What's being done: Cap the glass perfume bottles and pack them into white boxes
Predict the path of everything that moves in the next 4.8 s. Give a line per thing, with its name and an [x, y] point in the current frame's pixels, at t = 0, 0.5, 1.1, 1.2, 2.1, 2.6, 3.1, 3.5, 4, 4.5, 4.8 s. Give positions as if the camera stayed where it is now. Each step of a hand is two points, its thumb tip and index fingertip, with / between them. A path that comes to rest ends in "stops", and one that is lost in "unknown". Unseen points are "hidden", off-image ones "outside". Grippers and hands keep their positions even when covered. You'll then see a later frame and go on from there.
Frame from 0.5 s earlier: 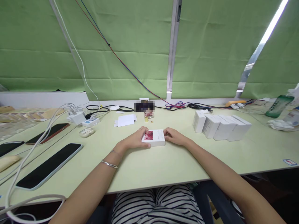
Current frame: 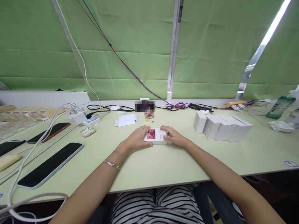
white perfume box with pink picture: [156, 136] [154, 131] [157, 128] [159, 126] [178, 119] stops
white cardboard box insert: [126, 120] [126, 120] [126, 120] [126, 120] [126, 127] [149, 137] [151, 138] [155, 141] stops
left hand: [152, 145]/[152, 132] [153, 137]/[144, 116] [156, 141]/[152, 121] [155, 142]/[153, 122] [138, 135]/[133, 135] [149, 142]/[142, 147] [150, 148]/[151, 130] [153, 153]/[156, 132] [151, 149]/[154, 131] stops
right hand: [163, 138]/[159, 129] [160, 144]/[160, 124] [161, 137]/[163, 122] [163, 134]/[168, 119] [178, 122]/[188, 116] [177, 123]/[186, 116] [175, 123]/[178, 115] [161, 148]/[158, 130] [162, 145]/[161, 130] [164, 147]/[160, 131] [164, 147]/[161, 130]

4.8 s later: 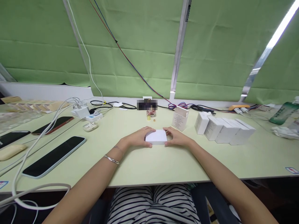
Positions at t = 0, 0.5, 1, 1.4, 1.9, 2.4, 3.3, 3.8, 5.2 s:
white perfume box with pink picture: [180, 118] [180, 118] [180, 118] [180, 118] [180, 118] [180, 119] [160, 125] [158, 126] [158, 128]
white cardboard box insert: [156, 137] [156, 137] [158, 122] [151, 125] [152, 126] [150, 125] [143, 119] [146, 121] [149, 123]
left hand: [152, 147]/[156, 131] [152, 147]/[155, 130] [149, 123]/[133, 108] [160, 140]/[163, 129] [158, 139]/[159, 129] [155, 138]/[157, 126] [155, 128]/[152, 119] [155, 129]/[152, 121] [158, 134]/[158, 123]
right hand: [165, 145]/[162, 129] [165, 146]/[162, 129] [164, 133]/[167, 120] [160, 141]/[161, 124] [158, 142]/[159, 125] [182, 122]/[190, 115] [171, 133]/[165, 126] [165, 135]/[163, 129] [164, 136]/[161, 129]

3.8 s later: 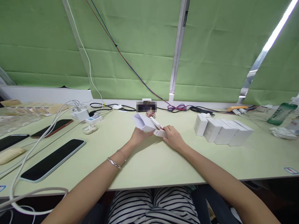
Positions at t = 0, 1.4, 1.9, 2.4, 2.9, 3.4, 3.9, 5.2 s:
white perfume box with pink picture: [158, 128] [157, 130] [157, 130] [158, 130] [158, 129] [161, 126] [183, 118] [182, 119]
white cardboard box insert: [145, 123] [149, 125] [151, 124] [155, 125] [157, 125] [160, 123] [184, 113] [183, 113]
left hand: [154, 131]/[151, 123] [158, 136]/[158, 125] [149, 127]/[145, 114] [151, 129]/[151, 121] [149, 129]/[153, 127] [151, 132]/[156, 122] [147, 136]/[146, 131] [147, 137]/[146, 134]
right hand: [164, 137]/[162, 131] [163, 138]/[161, 130] [161, 139]/[160, 130] [161, 139]/[161, 131] [160, 139]/[161, 130] [163, 134]/[165, 129] [182, 124]/[185, 122] [153, 118]/[153, 114]

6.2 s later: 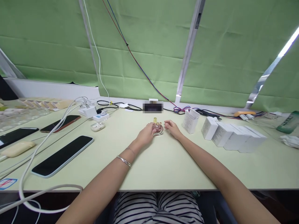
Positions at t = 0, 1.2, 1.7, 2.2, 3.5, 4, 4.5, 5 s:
pink glass perfume bottle: [157, 129] [168, 138] [169, 138] [160, 131] [162, 132] [166, 135] stops
gold bottle cap: [155, 120] [171, 128] [173, 126] [175, 129] [175, 122] stops
small gold collar ring: [161, 123] [161, 123] [161, 123] [161, 123] [164, 131] [164, 128] stops
left hand: [154, 130]/[156, 125] [166, 139]/[170, 132] [168, 139]/[170, 134] [157, 131]/[160, 125] [160, 133]/[162, 128] [164, 137]/[166, 131] stops
right hand: [165, 123]/[163, 122] [172, 130]/[173, 125] [172, 128]/[172, 123] [174, 131]/[172, 127] [167, 135]/[163, 136] [167, 128]/[164, 127] stops

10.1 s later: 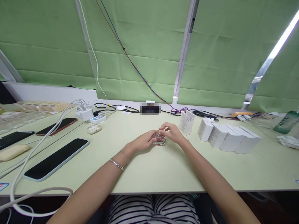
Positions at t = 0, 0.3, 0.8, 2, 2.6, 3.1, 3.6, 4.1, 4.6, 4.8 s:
gold bottle cap: [169, 125] [169, 125] [169, 125] [169, 125] [169, 125] [169, 125] [169, 125] [168, 128] [159, 129] [159, 130]
right hand: [160, 131]/[161, 132] [160, 131]/[160, 132] [161, 131]/[160, 132] [161, 131]/[160, 132] [162, 131]/[159, 132] [162, 131]/[160, 133] [171, 124]/[168, 120] [168, 131]/[167, 126] [161, 131]/[158, 125] [159, 141]/[157, 126]

